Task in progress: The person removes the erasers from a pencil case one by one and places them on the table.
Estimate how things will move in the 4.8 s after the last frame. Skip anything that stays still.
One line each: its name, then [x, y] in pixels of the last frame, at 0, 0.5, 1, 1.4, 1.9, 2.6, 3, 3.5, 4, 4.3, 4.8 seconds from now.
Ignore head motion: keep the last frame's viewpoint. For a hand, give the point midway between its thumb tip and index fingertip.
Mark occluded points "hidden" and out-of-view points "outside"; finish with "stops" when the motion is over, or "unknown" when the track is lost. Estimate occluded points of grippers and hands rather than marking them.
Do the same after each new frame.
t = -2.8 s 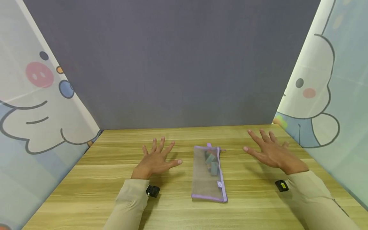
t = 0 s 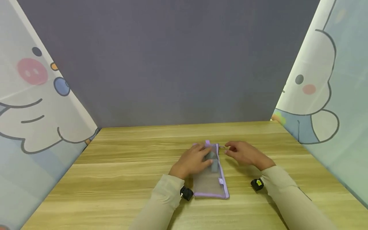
right hand: [227, 151] [225, 152] [226, 151] [226, 149] [222, 146] [218, 146] [216, 150] [220, 153] [223, 153] stops

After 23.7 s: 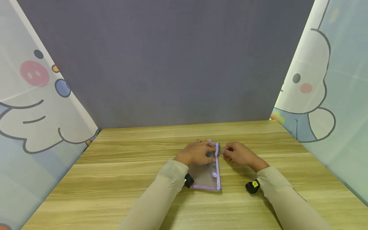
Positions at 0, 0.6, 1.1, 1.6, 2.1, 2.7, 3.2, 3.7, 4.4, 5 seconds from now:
right hand: [225, 156] [225, 158] [224, 161] [224, 161] [224, 160] [223, 161] [226, 164] [225, 164] [226, 158] [224, 161]

